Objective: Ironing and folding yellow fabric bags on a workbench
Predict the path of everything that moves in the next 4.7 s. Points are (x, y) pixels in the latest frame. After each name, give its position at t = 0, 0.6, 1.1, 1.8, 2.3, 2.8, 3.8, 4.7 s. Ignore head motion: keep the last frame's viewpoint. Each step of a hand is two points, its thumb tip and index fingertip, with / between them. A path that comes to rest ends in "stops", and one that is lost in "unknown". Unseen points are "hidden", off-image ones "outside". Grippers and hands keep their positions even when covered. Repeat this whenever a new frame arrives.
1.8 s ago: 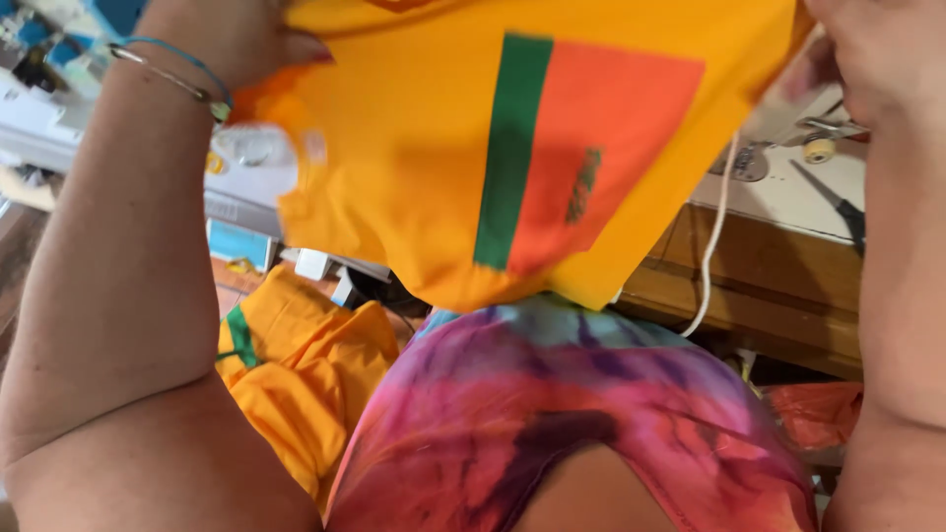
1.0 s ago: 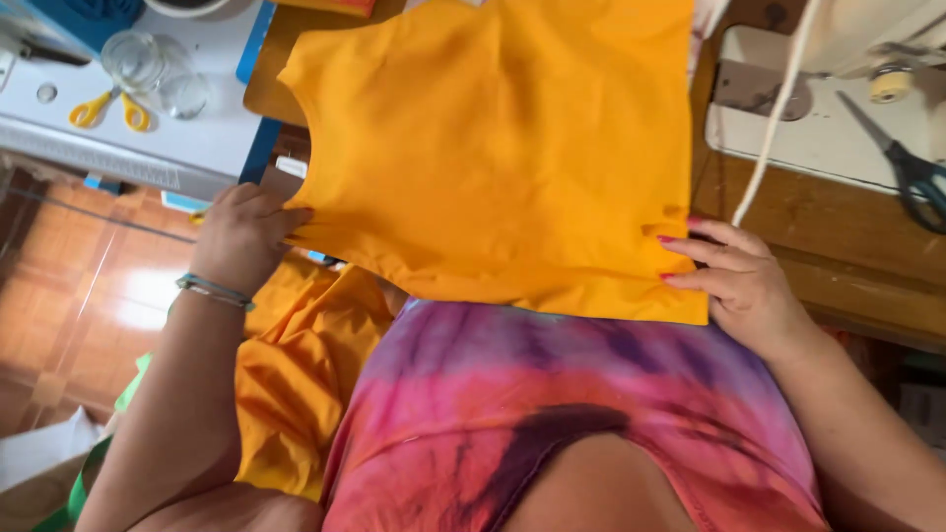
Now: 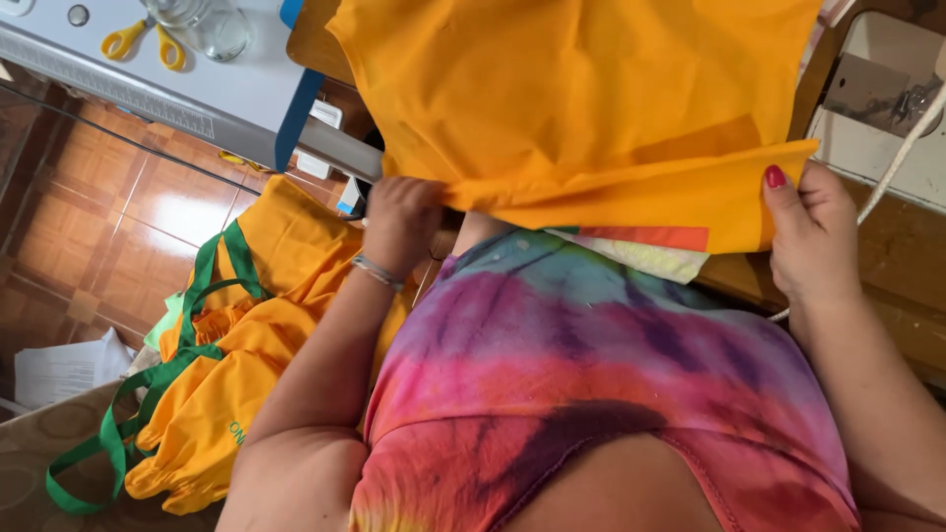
yellow shirt with REGINA pocket: (576, 126) (568, 121) (564, 97) (587, 110) (583, 101) (584, 119) (572, 144) (581, 146)
left hand: (433, 202)/(447, 190) (417, 171)/(386, 149) (384, 158)/(370, 131) (519, 101)/(528, 65) (436, 13)/outside (341, 19)/(349, 12) (455, 85)/(494, 54) (553, 138)/(573, 114)
right hand: (776, 173)/(768, 171) (764, 185)/(780, 135) (749, 193)/(748, 144) (802, 104)/(807, 78) (779, 24)/(808, 18) (783, 97)/(799, 65) (801, 119)/(758, 98) (741, 153)/(780, 140)

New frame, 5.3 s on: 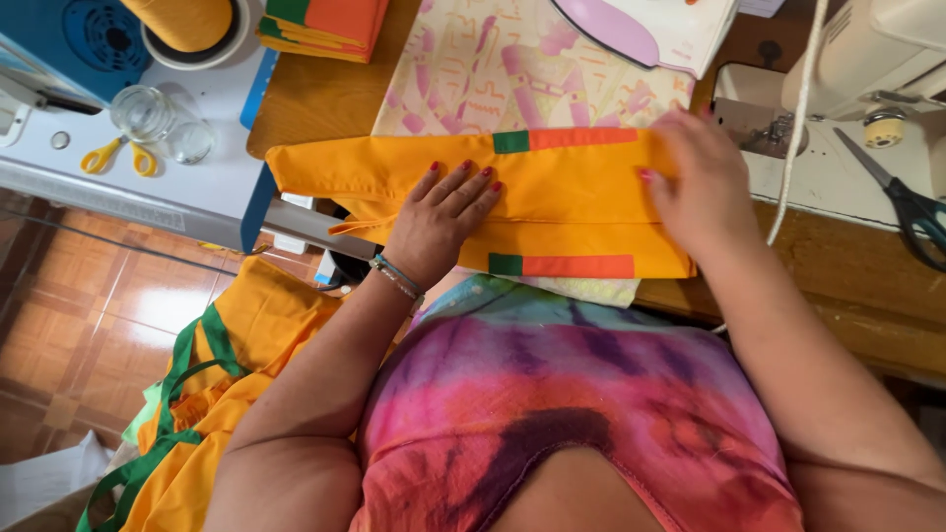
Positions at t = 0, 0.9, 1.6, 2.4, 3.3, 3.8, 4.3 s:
yellow shirt with REGINA pocket: (510, 202) (514, 200) (507, 199) (512, 197) (523, 160) (709, 188) (548, 184)
left hand: (474, 211)/(499, 189) (315, 165)/(330, 126) (451, 186)/(468, 142) (494, 184)/(489, 135) (459, 181)/(463, 131) (650, 187)/(653, 141) (576, 157)/(593, 139)
right hand: (643, 176)/(656, 126) (575, 203)/(570, 151) (659, 175)/(694, 155) (649, 176)/(679, 169) (639, 53)/(641, 28) (903, 101)/(899, 58) (501, 137)/(490, 99)

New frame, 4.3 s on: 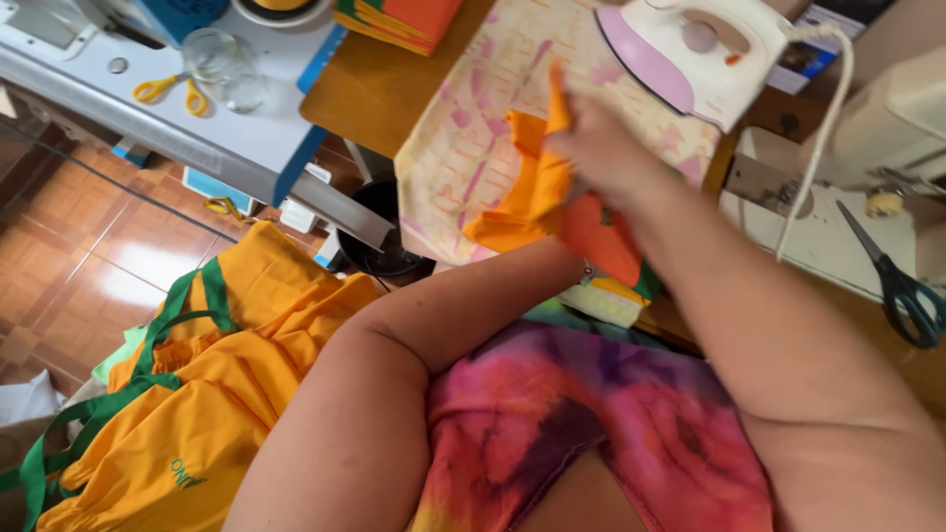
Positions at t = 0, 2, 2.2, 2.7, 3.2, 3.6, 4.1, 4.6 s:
yellow shirt with REGINA pocket: (569, 207) (605, 178) (676, 97) (600, 218) (604, 181) (605, 162) stops
left hand: (595, 190)/(613, 177) (660, 134)/(660, 125) unknown
right hand: (545, 150)/(540, 115) (675, 228)/(685, 210) (763, 117)/(803, 112) (640, 310)/(620, 288) (649, 232)/(641, 231) (660, 158)/(671, 164) (656, 165)/(685, 122) (661, 167)/(682, 125)

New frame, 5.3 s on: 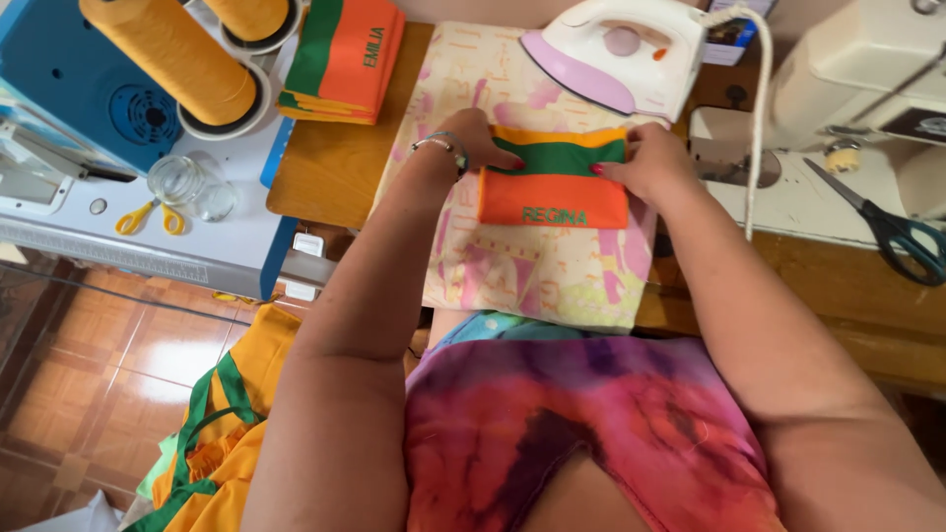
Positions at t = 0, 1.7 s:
yellow shirt with REGINA pocket: (554, 180) (339, 60)
left hand: (521, 175)/(487, 151) (323, 79)/(313, 71)

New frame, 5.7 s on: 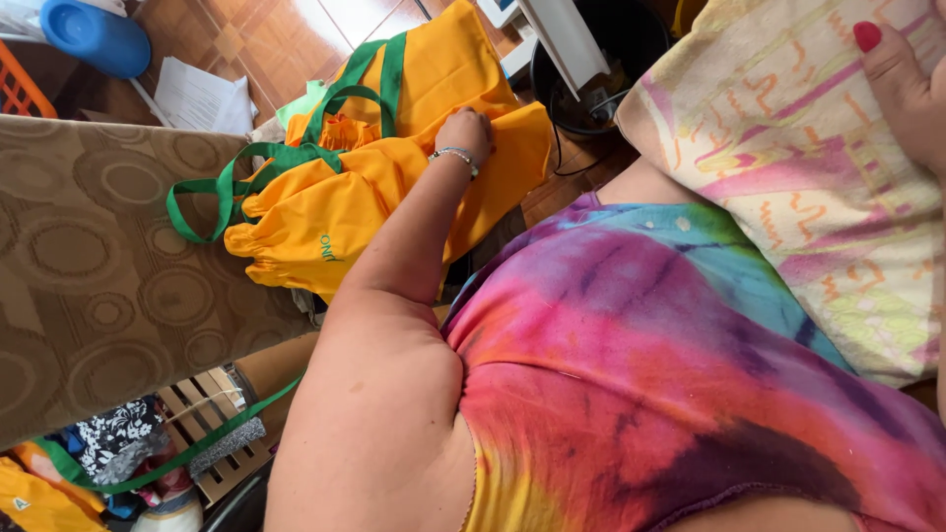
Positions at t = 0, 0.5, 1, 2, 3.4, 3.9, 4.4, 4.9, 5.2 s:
yellow shirt with EMILIO pocket: (443, 66) (443, 66) (443, 66) (443, 66) hidden outside outside outside outside
yellow apron with green straps: (347, 207) (349, 210) (344, 217) (333, 209) (347, 217) outside stops
left hand: (490, 148)/(489, 138) (502, 142)/(512, 137) (613, 39)/(608, 37) (550, 89)/(543, 98) (422, 209)/(438, 153) (568, 106)/(578, 56) (762, 155)/(754, 53) (838, 182)/(839, 187) (780, 130)/(740, 92)

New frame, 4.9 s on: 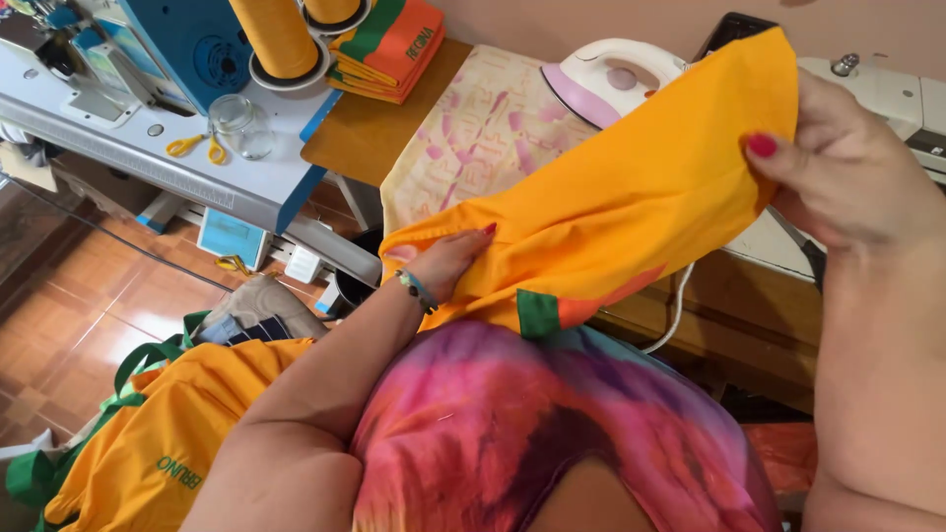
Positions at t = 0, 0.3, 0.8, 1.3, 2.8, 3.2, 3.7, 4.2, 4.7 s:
yellow shirt with EMILIO pocket: (606, 214) (587, 219) (513, 221) (465, 184) (448, 242) (491, 277) (494, 260) (482, 242) (490, 246)
left hand: (488, 235)/(494, 238) (411, 206)/(383, 199) (327, 151)/(326, 124) (175, 14)/(185, 0) (255, 99)/(248, 109) (402, 157)/(390, 155) (429, 146)/(415, 139) (601, 172)/(603, 166) (517, 136)/(508, 139)
right hand: (748, 147)/(728, 88) (738, 129)/(786, 47) (765, 174)/(765, 117) (834, 99)/(831, 83) (768, 174)/(776, 165) (641, 208)/(644, 201) (623, 192)/(629, 184) (620, 177)/(627, 177) (618, 181)/(624, 177)

